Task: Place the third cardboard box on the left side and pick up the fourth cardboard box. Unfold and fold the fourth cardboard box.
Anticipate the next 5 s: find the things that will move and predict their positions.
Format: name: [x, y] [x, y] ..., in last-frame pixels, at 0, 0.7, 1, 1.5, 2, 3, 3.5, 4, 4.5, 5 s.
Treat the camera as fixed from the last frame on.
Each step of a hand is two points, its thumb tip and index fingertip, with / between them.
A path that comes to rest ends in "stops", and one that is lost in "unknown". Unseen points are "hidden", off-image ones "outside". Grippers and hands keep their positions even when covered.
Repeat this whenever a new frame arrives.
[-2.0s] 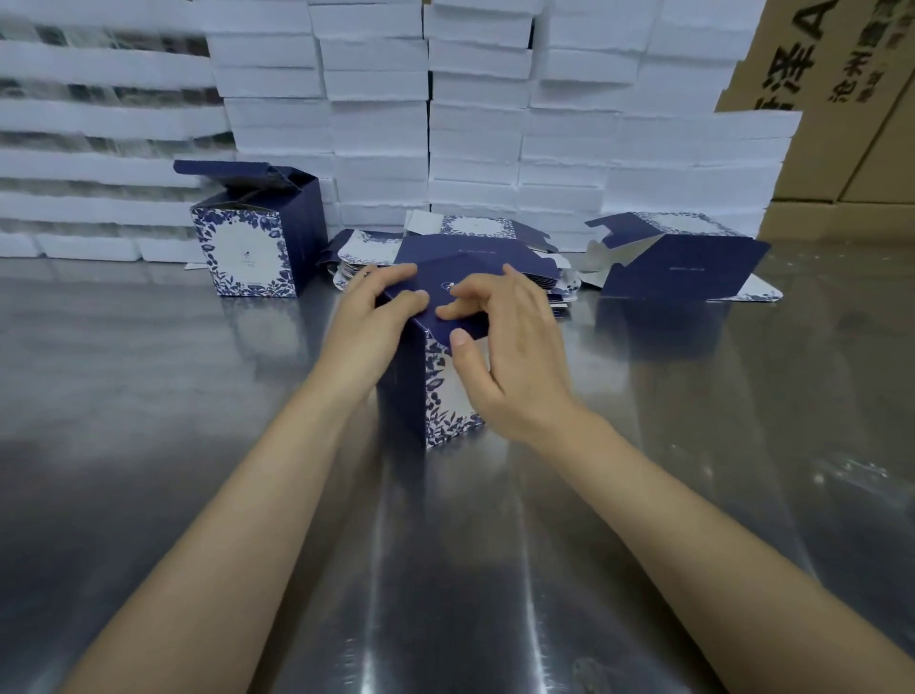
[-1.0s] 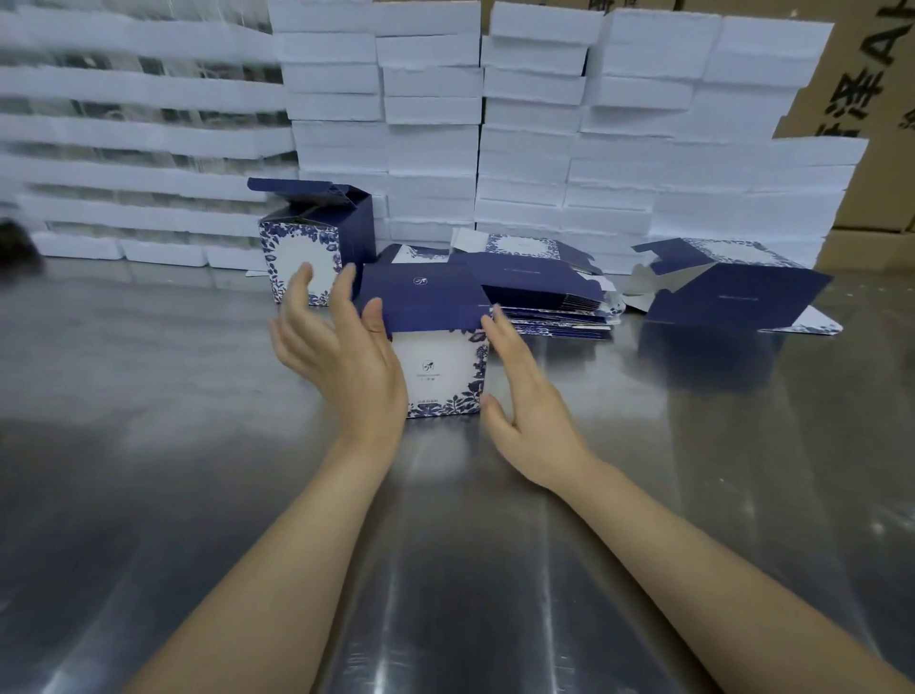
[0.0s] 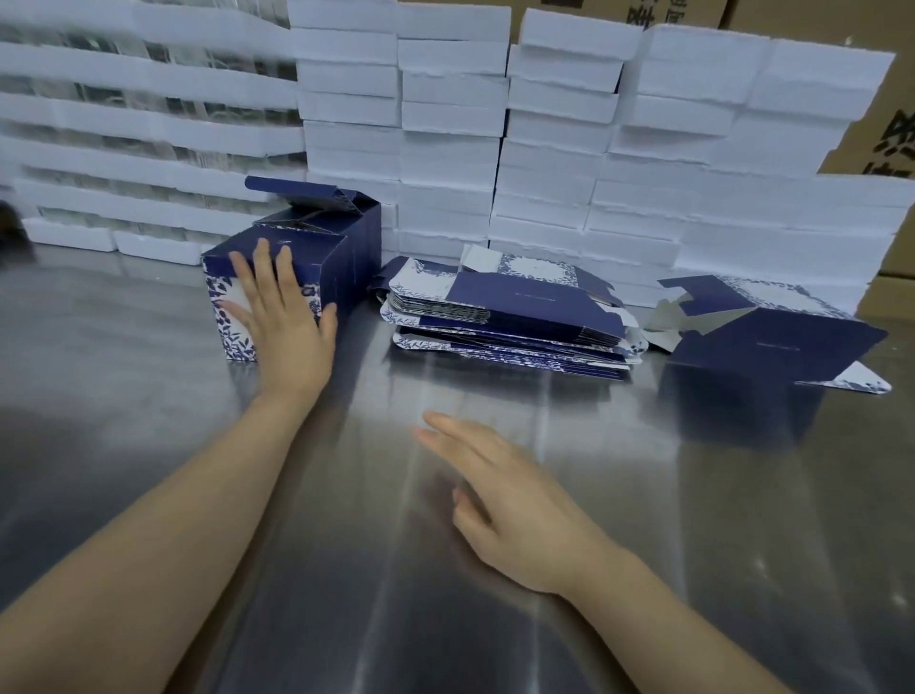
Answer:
navy floral cardboard box: [532, 286] [532, 286] [532, 286] [524, 294] [696, 175] [508, 471] [492, 465] [488, 418] [527, 402] [525, 376]
left hand: [324, 307]/[280, 256] [429, 363]/[433, 380] [502, 412]/[487, 449] [492, 405]/[482, 435] [461, 380]/[475, 384] [398, 341]/[410, 349] [465, 426]/[441, 385] [398, 336]/[378, 363] [499, 451]/[478, 338] [428, 341]/[435, 340]
right hand: [463, 488]/[415, 425] [488, 431]/[478, 397] [512, 384]/[513, 380] [531, 352]/[533, 320] [822, 243]/[802, 204] [468, 462]/[496, 420] [480, 440]/[529, 400] [588, 406]/[594, 403] [598, 417]/[599, 315] [614, 367]/[633, 328]

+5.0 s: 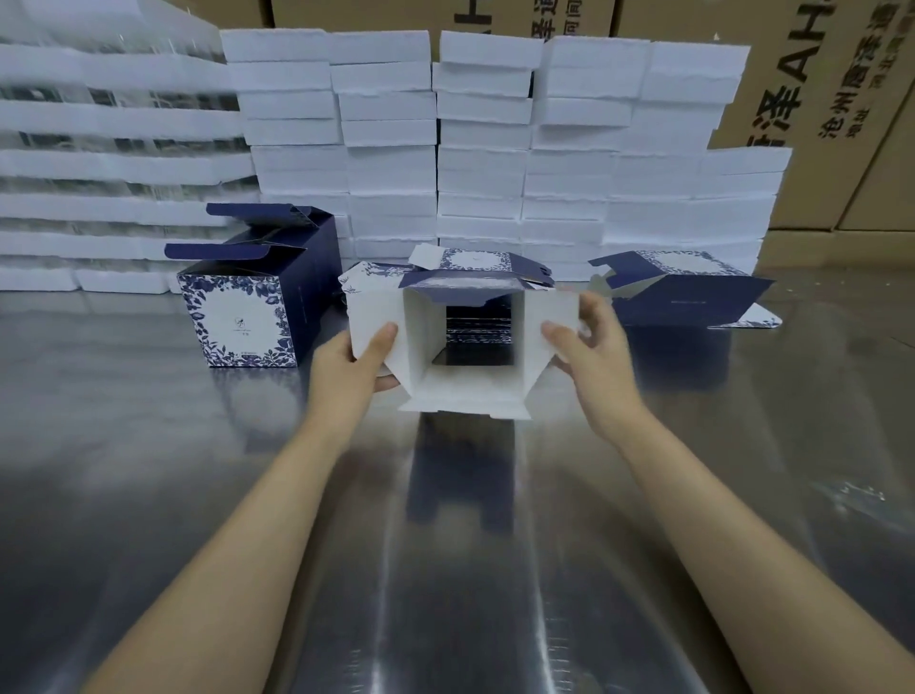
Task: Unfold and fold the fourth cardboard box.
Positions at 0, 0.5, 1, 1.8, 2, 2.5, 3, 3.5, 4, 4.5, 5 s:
navy floral cardboard box: [466, 336] [455, 337] [461, 329] [467, 339] [475, 341] [493, 343] [504, 342] [511, 344] [512, 349] stops
left hand: [390, 325]/[396, 324] [363, 320]/[383, 322] [372, 312]/[395, 326] [430, 360]/[406, 313] [432, 368]/[434, 301] [455, 399]/[460, 319] [464, 406]/[469, 321] [481, 411]/[481, 326] [488, 419]/[485, 335] [492, 422]/[492, 336] [494, 424]/[495, 333]
right hand: [539, 325]/[551, 292] [544, 340]/[526, 334] [497, 359]/[525, 288] [551, 340]/[500, 297] [558, 342]/[500, 304] [578, 345]/[531, 284] [561, 343]/[532, 277] [562, 352]/[523, 334] [531, 348]/[547, 285] [531, 349]/[553, 292] [534, 351]/[562, 294]

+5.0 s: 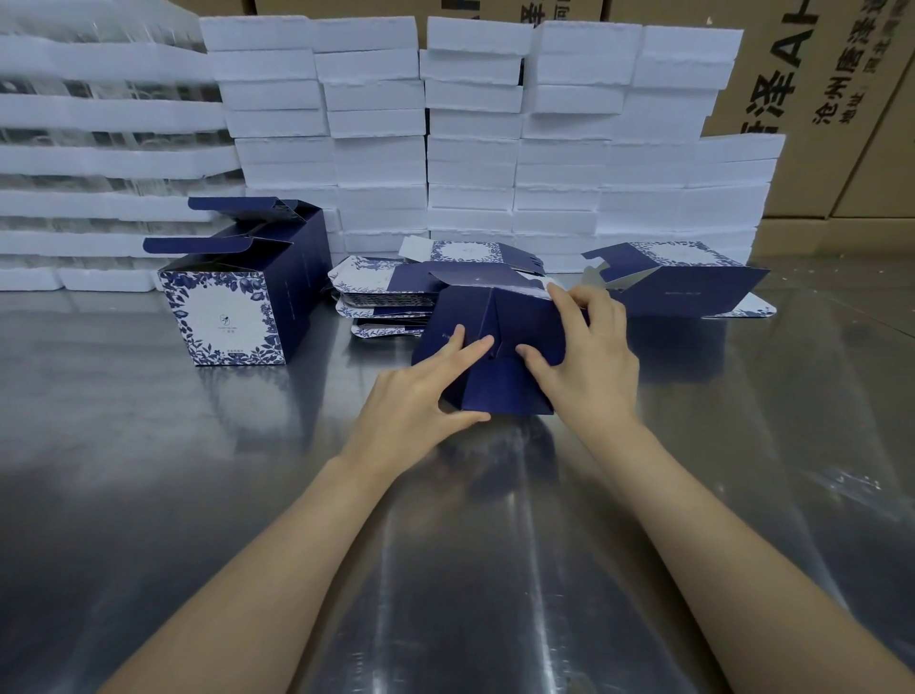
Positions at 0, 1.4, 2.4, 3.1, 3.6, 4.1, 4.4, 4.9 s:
navy floral cardboard box: [497, 348] [463, 339] [453, 324] [449, 308] [452, 302] [476, 314] stops
left hand: [486, 419]/[484, 326] [414, 372]/[413, 311] [357, 319]/[385, 331] [446, 343]/[404, 309] [422, 362]/[438, 281] [467, 361]/[473, 315] [462, 367]/[471, 320] [454, 320]/[383, 258]
right hand: [526, 345]/[553, 285] [512, 353]/[507, 315] [551, 312]/[528, 318] [547, 331]/[537, 320] [564, 317]/[550, 323] [507, 314]/[528, 284] [511, 316]/[524, 286] [519, 306]/[526, 287]

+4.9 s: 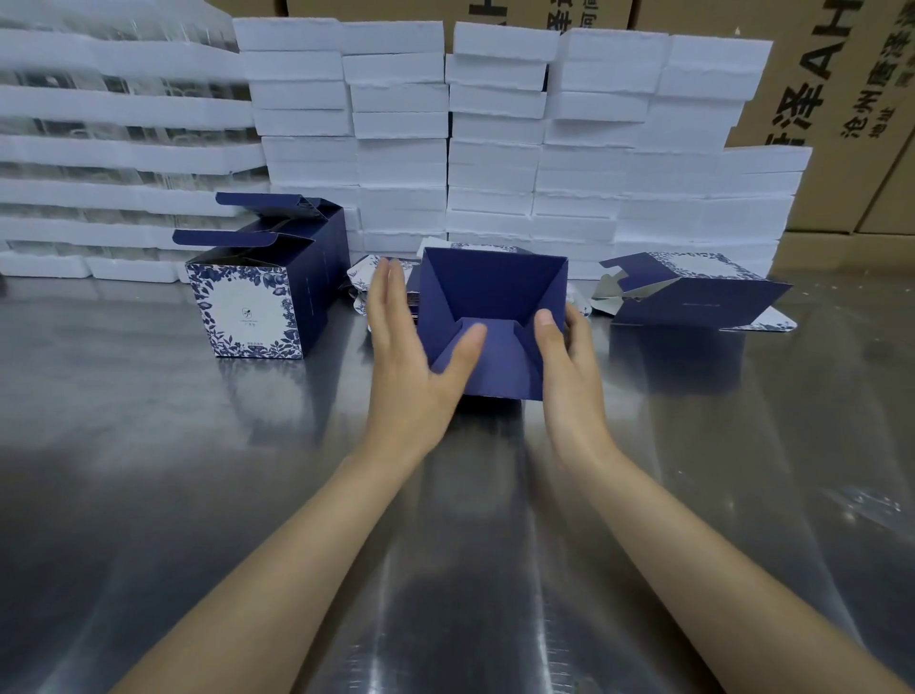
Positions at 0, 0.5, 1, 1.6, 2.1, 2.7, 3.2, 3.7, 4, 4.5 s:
navy floral cardboard box: [490, 322] [471, 311] [479, 319] [503, 355] [485, 310] [479, 318] [468, 329] [496, 335] [488, 366] [485, 363]
left hand: [474, 322]/[406, 258] [467, 335]/[397, 272] [405, 304]/[399, 276] [442, 379]/[447, 360] [438, 332]/[413, 292] [386, 315]/[380, 297] [427, 318]/[357, 300] [429, 344]/[432, 327] [422, 345]/[424, 352] [405, 331]/[415, 345]
right hand: [538, 310]/[545, 292] [514, 337]/[536, 281] [561, 324]/[548, 284] [546, 336]/[563, 294] [549, 311]/[566, 351] [576, 334]/[592, 287] [538, 353]/[538, 354] [554, 326]/[579, 385] [529, 341]/[561, 385] [558, 316]/[592, 358]

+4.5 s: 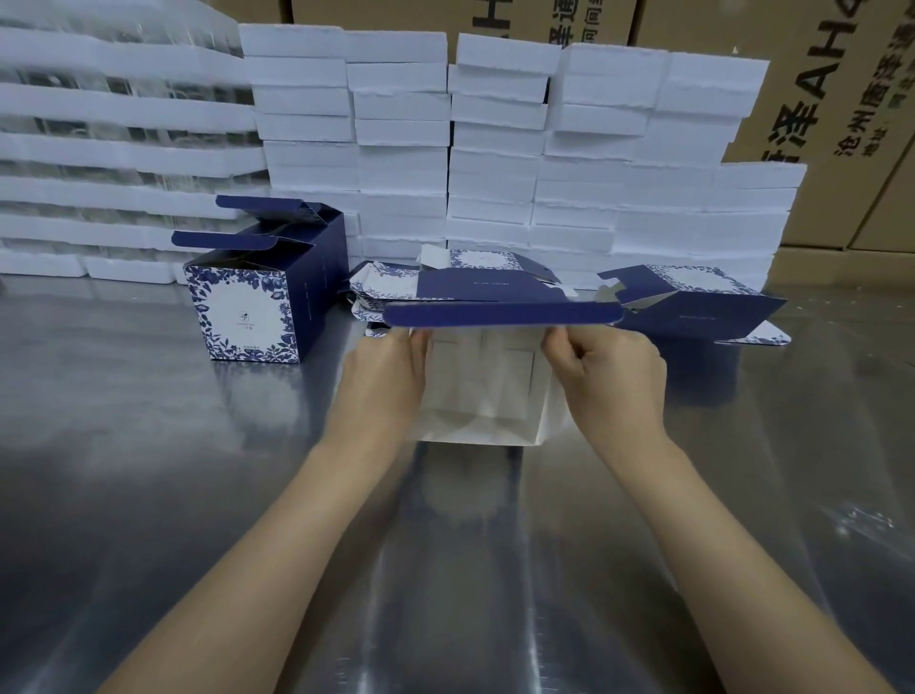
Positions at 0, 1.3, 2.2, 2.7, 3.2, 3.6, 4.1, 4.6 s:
navy floral cardboard box: [483, 372] [497, 389] [508, 381] [504, 395] [508, 407] [508, 415] [501, 407] [505, 394]
left hand: [403, 338]/[412, 353] [464, 341]/[464, 321] [325, 287]/[359, 282] [440, 303]/[468, 296] [461, 334]/[456, 372] [457, 344]/[448, 310] [432, 334]/[446, 287] [471, 350]/[481, 338]
right hand: [556, 326]/[590, 370] [539, 328]/[534, 321] [607, 307]/[602, 306] [543, 304]/[549, 276] [536, 333]/[509, 346] [559, 361]/[561, 298] [553, 353]/[560, 303] [524, 366]/[517, 336]

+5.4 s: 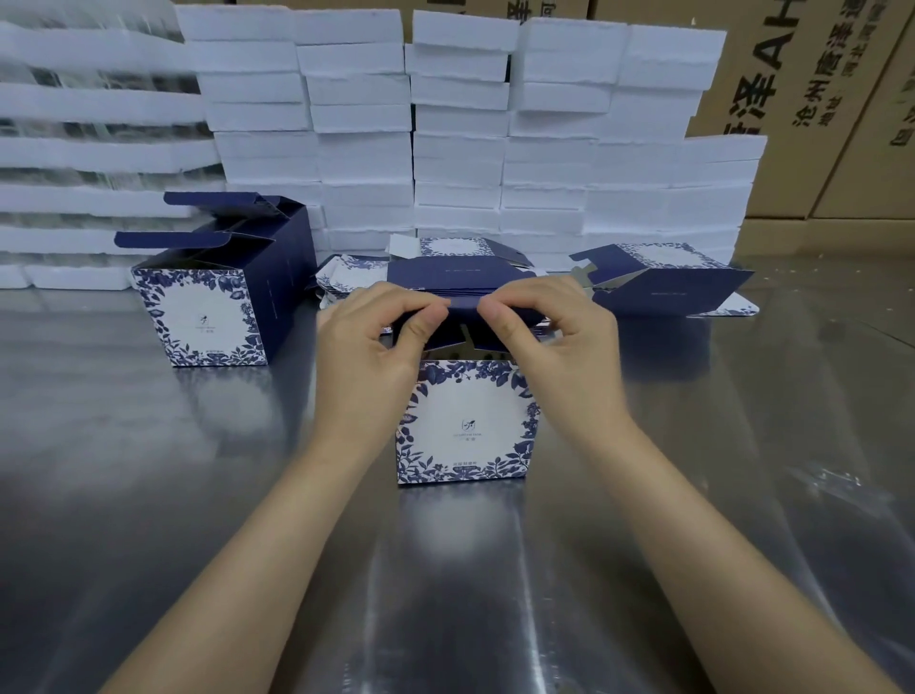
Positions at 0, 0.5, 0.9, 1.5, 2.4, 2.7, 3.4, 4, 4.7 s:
navy floral cardboard box: [466, 398] [460, 402] [467, 392] [493, 386] [445, 382] [441, 381] [443, 390] [452, 392] [420, 388]
left hand: [439, 301]/[453, 300] [445, 316]/[450, 323] [407, 299]/[425, 278] [442, 346]/[453, 327] [392, 321]/[385, 289] [400, 315]/[372, 288] [392, 313]/[382, 286] [405, 326]/[446, 323] [402, 300]/[419, 292]
right hand: [485, 303]/[479, 307] [471, 314]/[476, 324] [510, 286]/[506, 276] [553, 303]/[523, 301] [455, 347]/[460, 336] [483, 332]/[477, 346] [501, 338]/[487, 351] [482, 323]/[453, 321] [440, 367]/[426, 327]

